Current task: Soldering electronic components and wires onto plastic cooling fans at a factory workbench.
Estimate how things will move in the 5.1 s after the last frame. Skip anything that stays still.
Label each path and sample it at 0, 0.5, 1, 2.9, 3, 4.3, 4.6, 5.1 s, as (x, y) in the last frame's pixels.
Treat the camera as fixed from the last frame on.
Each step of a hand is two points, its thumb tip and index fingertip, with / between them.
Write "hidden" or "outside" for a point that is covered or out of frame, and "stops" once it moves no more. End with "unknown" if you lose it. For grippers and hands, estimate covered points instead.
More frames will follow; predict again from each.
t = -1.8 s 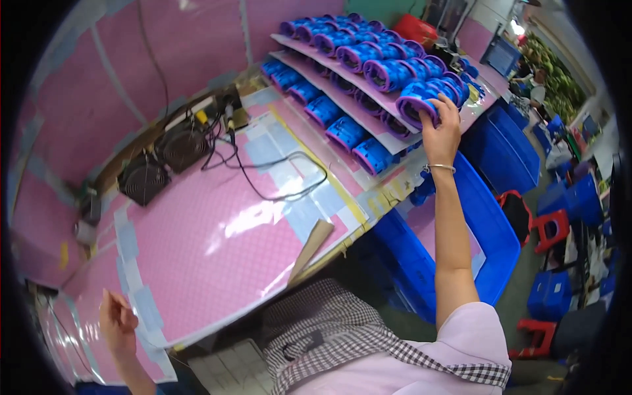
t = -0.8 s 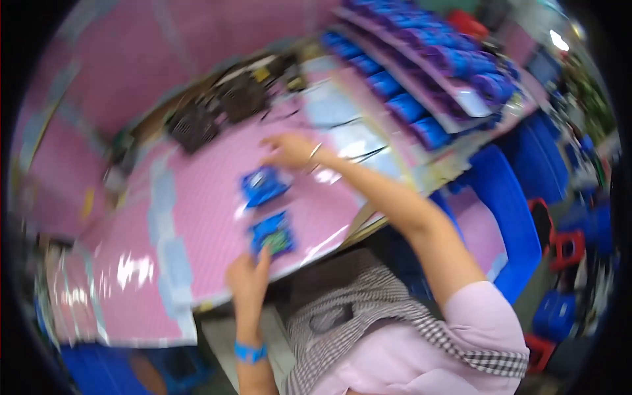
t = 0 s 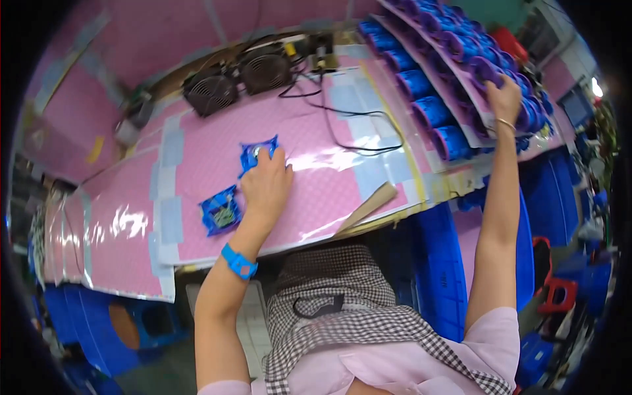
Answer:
blue plastic shell half with speaker: (257, 155) (202, 175) stops
blue plastic shell half with speaker: (488, 73) (299, 192) (294, 173) (237, 163) stops
blue plastic shell half with circuit board: hidden (304, 215) (296, 215) hidden hidden (237, 207) stops
blue plastic shell half with speaker: hidden hidden hidden (341, 165) (332, 172) (296, 146) (305, 161) (305, 161)
blue plastic shell half with circuit board: hidden hidden hidden (352, 187) (342, 195) (304, 218) (312, 205) (311, 207)
left hand: (288, 168)/(276, 163) (254, 221)/(248, 219) (287, 230)/(274, 237) (257, 182)/(246, 171) (254, 182)/(243, 171) (301, 237)/(287, 247) (308, 223)/(290, 230) (178, 250)/(193, 242)
right hand: (491, 82)/(499, 76) (326, 208)/(320, 193) (308, 168)/(312, 161) (364, 176)/(361, 159) (352, 184)/(348, 168) (320, 153)/(309, 149) (359, 168)/(350, 159) (362, 242)/(351, 246)

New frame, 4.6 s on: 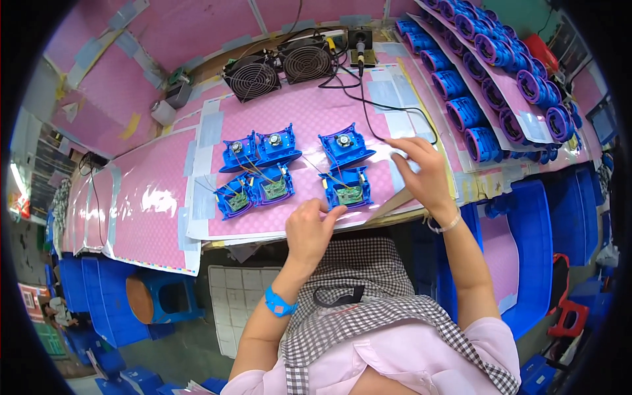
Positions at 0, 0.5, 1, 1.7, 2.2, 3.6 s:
soldering iron: (360, 54) (360, 54) (360, 54) (407, 57) (420, 57) (396, 62)
left hand: (341, 208)/(323, 213) (209, 221)/(226, 215) (183, 229)/(189, 221) (188, 233)/(197, 230) stops
right hand: (395, 157)/(387, 147) (392, 230)/(381, 234) (342, 66)/(352, 72) (411, 53)/(408, 54) (430, 58)/(428, 65) (387, 61)/(391, 64)

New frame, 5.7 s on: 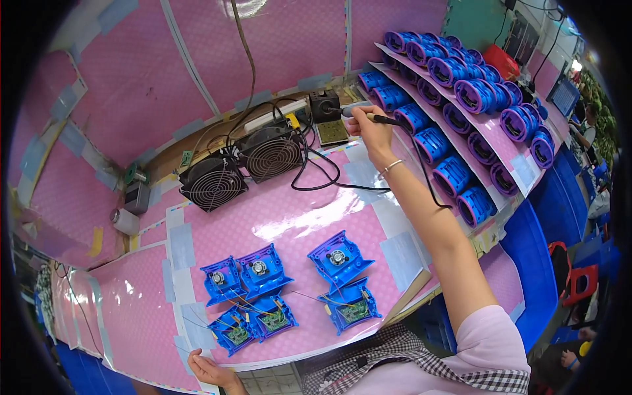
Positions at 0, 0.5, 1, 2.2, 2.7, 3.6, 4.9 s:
soldering iron: (365, 116) (346, 126) (341, 133) stops
left hand: (192, 356)/(197, 351) (194, 355)/(200, 350) (193, 350)/(199, 344) (193, 354)/(199, 351) (193, 355)/(199, 351) (196, 348)/(201, 345) (347, 268)/(342, 264)
right hand: (354, 108)/(355, 111) (347, 115)/(340, 118) (331, 143)/(321, 145) (339, 111)/(342, 109) (337, 106)/(338, 107) (350, 105)/(351, 105) (406, 226)/(407, 221)

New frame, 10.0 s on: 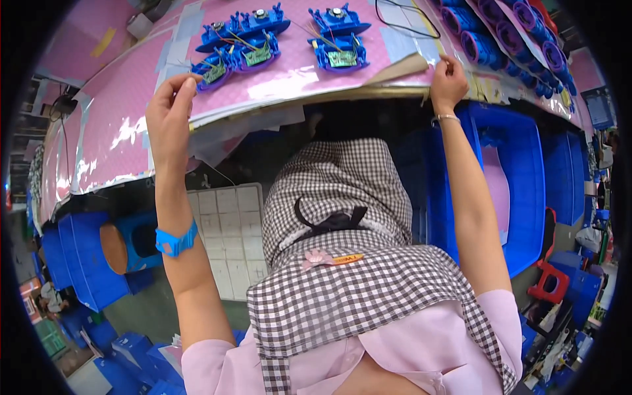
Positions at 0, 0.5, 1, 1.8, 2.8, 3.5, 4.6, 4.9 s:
blue plastic shell half with speaker: (261, 23) (261, 23) (262, 21) (323, 25) (309, 17) stops
blue plastic shell half with circuit board: (257, 54) (257, 54) (285, 63) (326, 78) (324, 59) (315, 54) stops
blue plastic shell half with speaker: (337, 20) (337, 20) (336, 21) (435, 6) (355, 10) stops
blue plastic shell half with circuit board: (341, 55) (341, 55) (333, 58) (430, 33) (367, 46) stops
left hand: (189, 81)/(197, 74) (155, 110)/(164, 106) (278, 29)/(257, 30) (331, 41)/(318, 41) (323, 25)/(311, 27) (260, 41)/(271, 47) (252, 84)/(261, 88) (254, 85)/(263, 89)
right hand: (442, 60)/(440, 56) (443, 52)/(438, 49) (334, 84)/(338, 30) (422, 60)/(426, 18) outside outside outside outside

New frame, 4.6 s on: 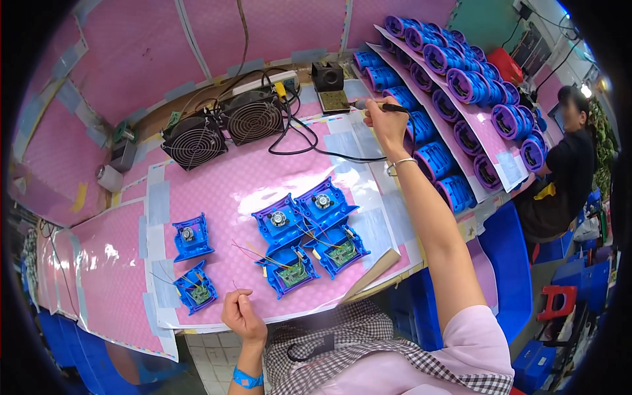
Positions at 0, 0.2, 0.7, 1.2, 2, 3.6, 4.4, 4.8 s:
blue plastic shell half with circuit board: (196, 289) (196, 289) (196, 289) (198, 290) (228, 302) stops
soldering iron: (376, 106) (381, 108) (401, 101) (264, 223) (289, 253) (267, 264) (266, 270) (268, 272)
left hand: (238, 295)/(246, 293) (240, 296)/(249, 294) (242, 294)/(250, 290) (183, 294)/(183, 306) (174, 294)/(175, 291) (200, 281)/(200, 275) stops
right hand: (369, 101)/(370, 107) (376, 101)/(377, 105) (392, 93)/(393, 102) (239, 244)/(230, 232) (276, 266)/(268, 245) (257, 268)/(250, 256) (256, 276)/(250, 263) (257, 277)/(251, 265)

